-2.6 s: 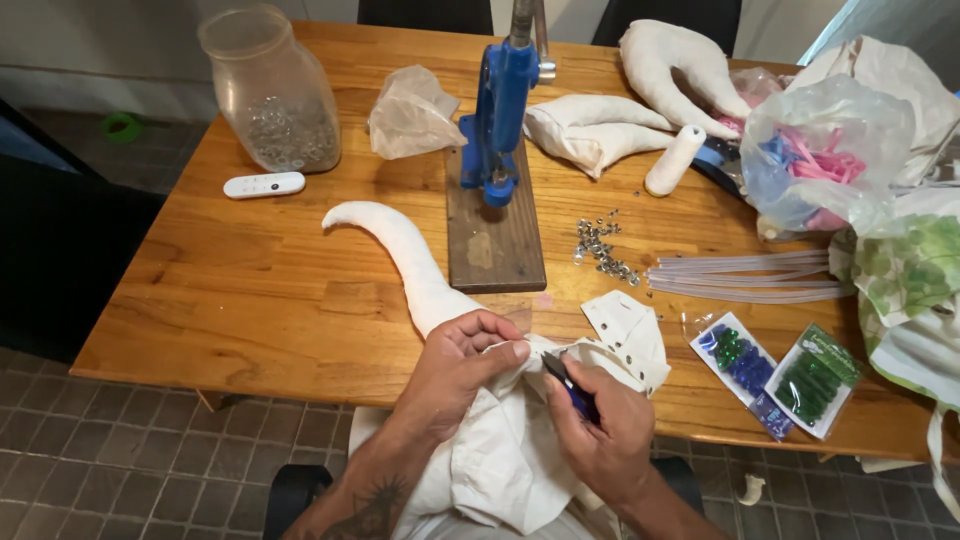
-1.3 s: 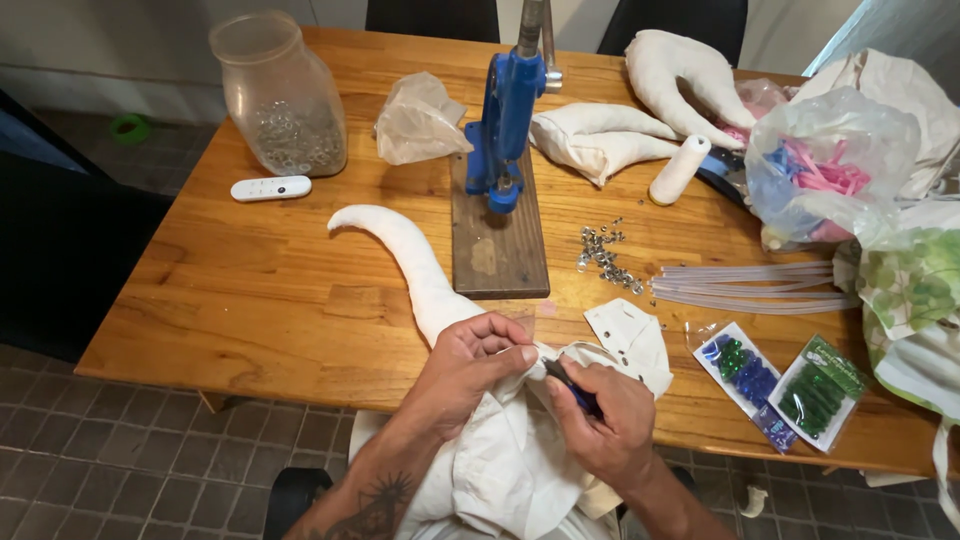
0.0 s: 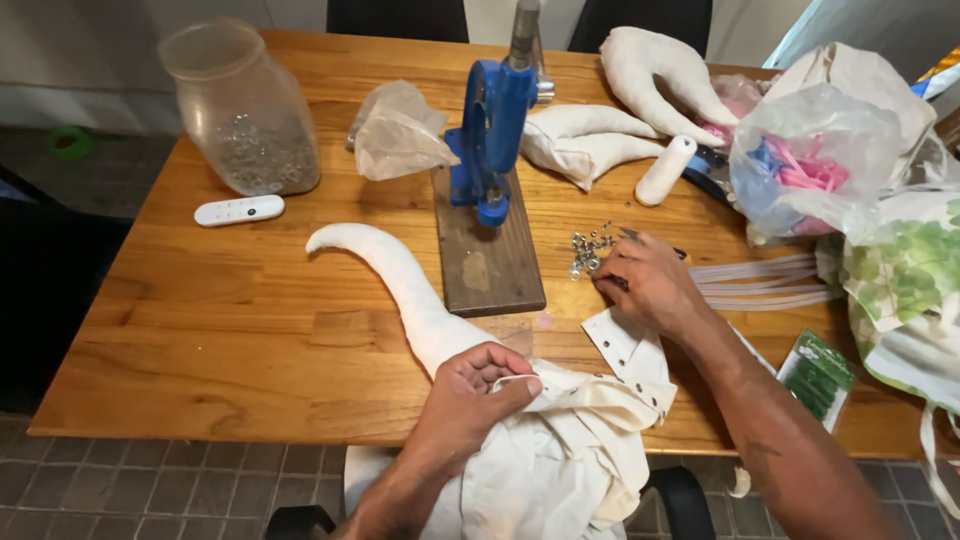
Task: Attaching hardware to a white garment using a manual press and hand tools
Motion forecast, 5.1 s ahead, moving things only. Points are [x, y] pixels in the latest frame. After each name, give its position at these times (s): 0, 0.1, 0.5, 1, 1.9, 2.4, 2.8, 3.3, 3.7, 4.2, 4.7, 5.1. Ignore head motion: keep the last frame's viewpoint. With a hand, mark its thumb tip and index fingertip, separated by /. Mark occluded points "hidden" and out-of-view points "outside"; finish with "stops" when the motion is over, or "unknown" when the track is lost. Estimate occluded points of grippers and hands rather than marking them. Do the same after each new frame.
white garment with stuffed horns: [537, 428] [535, 429] [542, 430] [542, 426] [538, 430] [538, 428] [508, 410] [527, 349] [529, 329] [521, 328] [525, 330] [526, 314]
small metal eyelet: hidden [592, 273] [511, 192] [493, 184] [491, 185] hidden hidden hidden hidden hidden hidden hidden
left hand: [540, 384]/[527, 375] [540, 386]/[526, 375] [538, 388]/[524, 381] [535, 389]/[520, 381] [532, 389]/[519, 382] [522, 378]/[507, 370] [463, 312]/[444, 292] [491, 214]/[476, 200] [488, 193]/[474, 183] [484, 189]/[469, 182] [491, 195]/[485, 179] [493, 193]/[488, 176]
right hand: [595, 282]/[594, 279] [594, 281]/[593, 277] [520, 197]/[519, 198] [497, 190]/[498, 192] [493, 197]/[485, 181] [513, 212]/[522, 197] [518, 328]/[516, 335] [519, 209]/[516, 203] [517, 184]/[511, 179] [507, 187]/[506, 188] stops

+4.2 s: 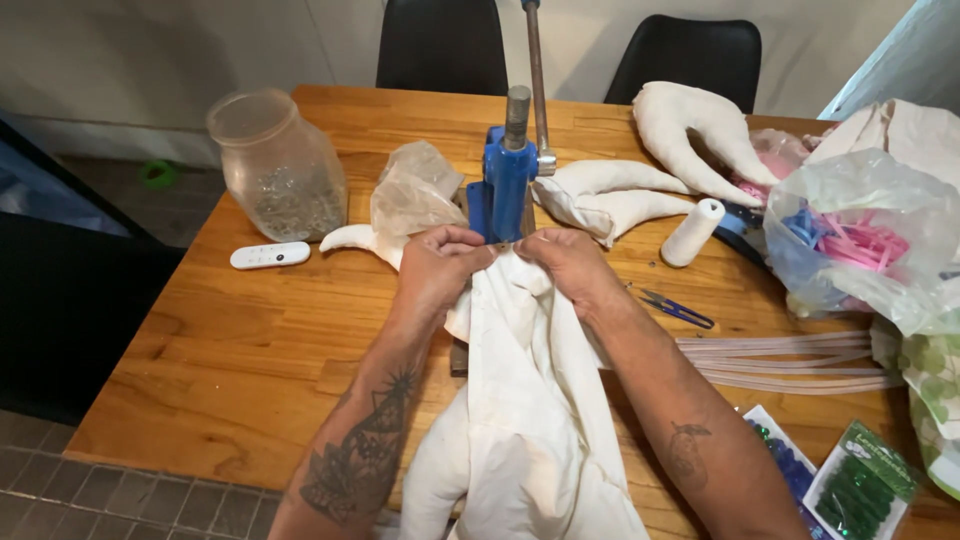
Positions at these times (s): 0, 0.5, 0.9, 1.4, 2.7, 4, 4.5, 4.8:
white garment with stuffed horns: [525, 396] [530, 398] [532, 381] [524, 348] [526, 384] [511, 400] [510, 390] [509, 387]
left hand: [494, 252]/[481, 243] [502, 258]/[497, 241] [503, 257]/[500, 238] [494, 259]/[494, 247] [419, 220]/[382, 195] [449, 291]/[452, 262] [500, 268]/[495, 249] [494, 261]/[495, 246]
right hand: [520, 249]/[519, 249] [515, 255]/[518, 250] [519, 249]/[524, 245] [538, 208]/[540, 215] [503, 258]/[510, 251] [506, 259]/[507, 248] [507, 250]/[507, 247] [510, 234]/[516, 226]

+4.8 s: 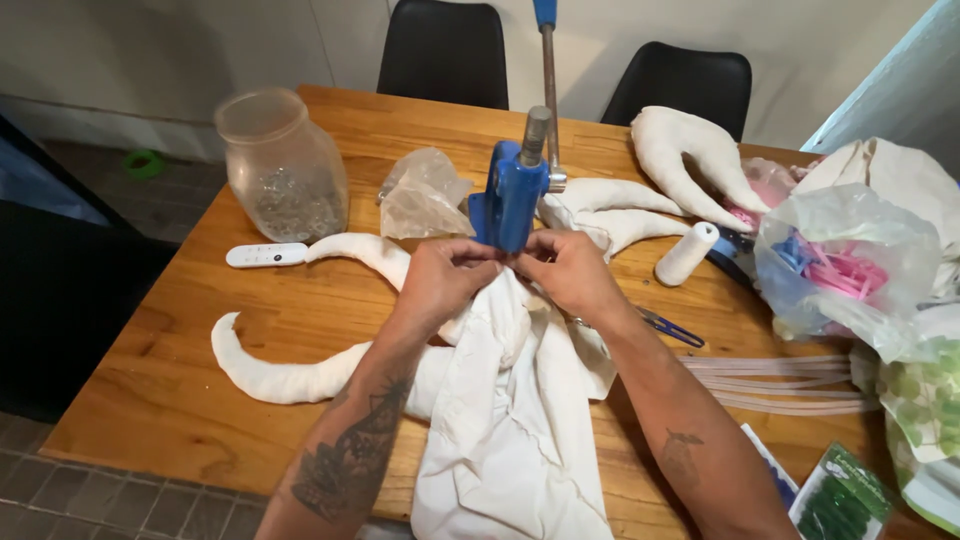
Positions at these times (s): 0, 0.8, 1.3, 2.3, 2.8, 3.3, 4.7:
press lever with blue grip: [549, 75] [549, 75] [561, 87] [613, 139] [614, 141] [612, 156] [603, 221]
left hand: [496, 272]/[498, 258] [500, 272]/[503, 263] [502, 271]/[503, 261] [497, 279]/[498, 261] [516, 275]/[506, 260] [519, 277]/[506, 264] [508, 277]/[500, 260]
right hand: [516, 246]/[520, 239] [566, 44]/[572, 43] unknown

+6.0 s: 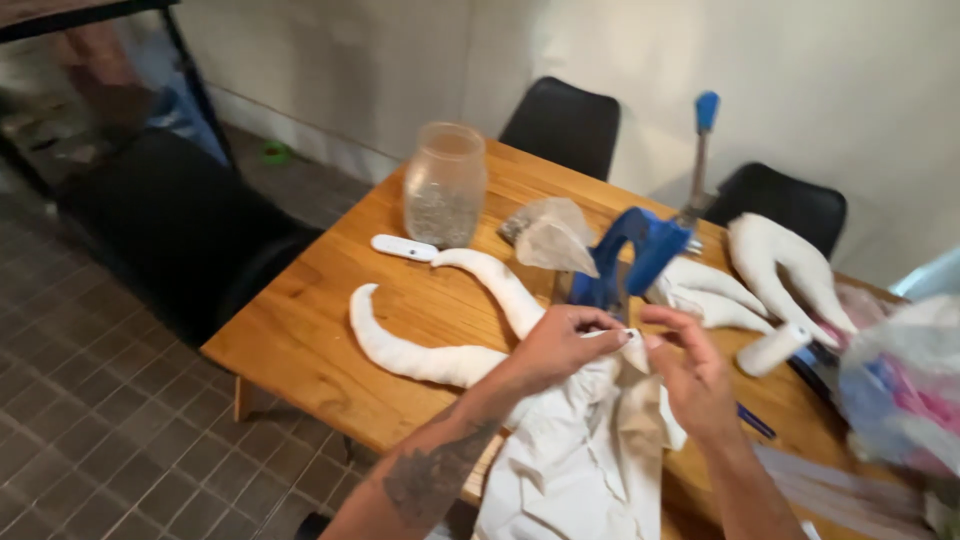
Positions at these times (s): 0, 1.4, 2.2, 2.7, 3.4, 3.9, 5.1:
white garment with stuffed horns: [578, 435] [585, 475] [568, 490] [575, 490] [550, 498] [550, 497] [577, 504]
left hand: [625, 336]/[630, 327] [522, 410]/[520, 431] [479, 415]/[506, 419] [498, 445]/[513, 415] [420, 490]/[443, 463] [448, 494]/[463, 448] [597, 475]/[587, 454]
right hand: [654, 335]/[649, 311] [703, 438]/[704, 446] outside/[721, 527] outside/[769, 521] outside outside [630, 480]/[617, 483]

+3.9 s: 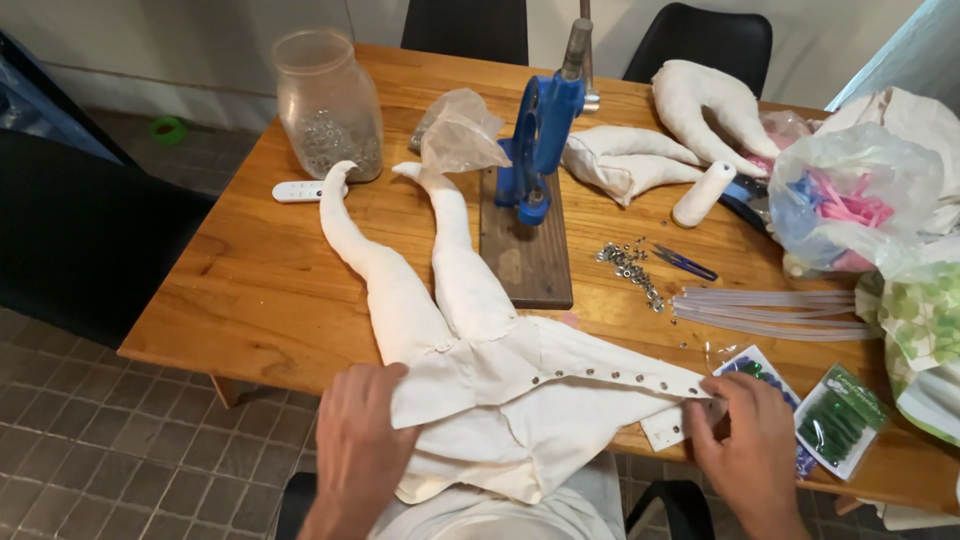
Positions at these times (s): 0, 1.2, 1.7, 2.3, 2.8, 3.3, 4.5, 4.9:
white garment with stuffed horns: [502, 393] [523, 391] [536, 371] [516, 375] [503, 373] [513, 380] [529, 396] [529, 393]
small iridescent disc: hidden hidden hidden hidden hidden [552, 318] [542, 339] [538, 334]
left hand: [403, 418]/[402, 373] [532, 361]/[523, 344] [536, 310]/[530, 314] [483, 328]/[480, 331] [504, 303]/[503, 311] [510, 318]/[499, 320] [521, 324]/[516, 303] [529, 339]/[516, 306]
right hand: [694, 408]/[710, 383] [571, 356]/[562, 362] [589, 346]/[586, 345] [589, 406]/[583, 399] [576, 322]/[579, 316] [557, 314]/[556, 302] [541, 333]/[535, 319] [539, 330]/[532, 309]

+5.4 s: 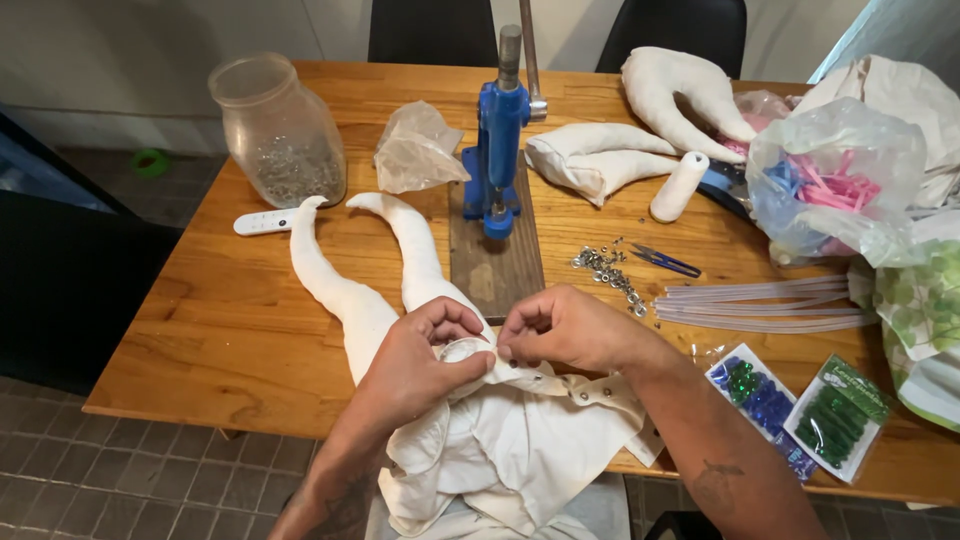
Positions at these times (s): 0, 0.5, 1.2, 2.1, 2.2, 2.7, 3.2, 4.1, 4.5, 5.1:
white garment with stuffed horns: [492, 417] [494, 417] [492, 418] [492, 419] [493, 416] [483, 418] [460, 423] [453, 429] [456, 430] [463, 439]
blue thread snips: [666, 261] [666, 261] [666, 261] [658, 256] [657, 255] [635, 233] [516, 368] [508, 377] [506, 378] [492, 382]
left hand: [491, 362]/[481, 329] [485, 357]/[494, 354] [490, 358]/[499, 358] [485, 353]/[489, 341] [483, 356]/[488, 343] [479, 359]/[482, 348] stops
right hand: [498, 359]/[501, 357] [504, 366]/[511, 363] [508, 369]/[513, 364] [643, 253]/[656, 238] [652, 261]/[657, 253] [632, 244]/[643, 238] [502, 386]/[506, 355] [494, 381]/[496, 362] [491, 379]/[494, 363] [481, 376]/[505, 386]

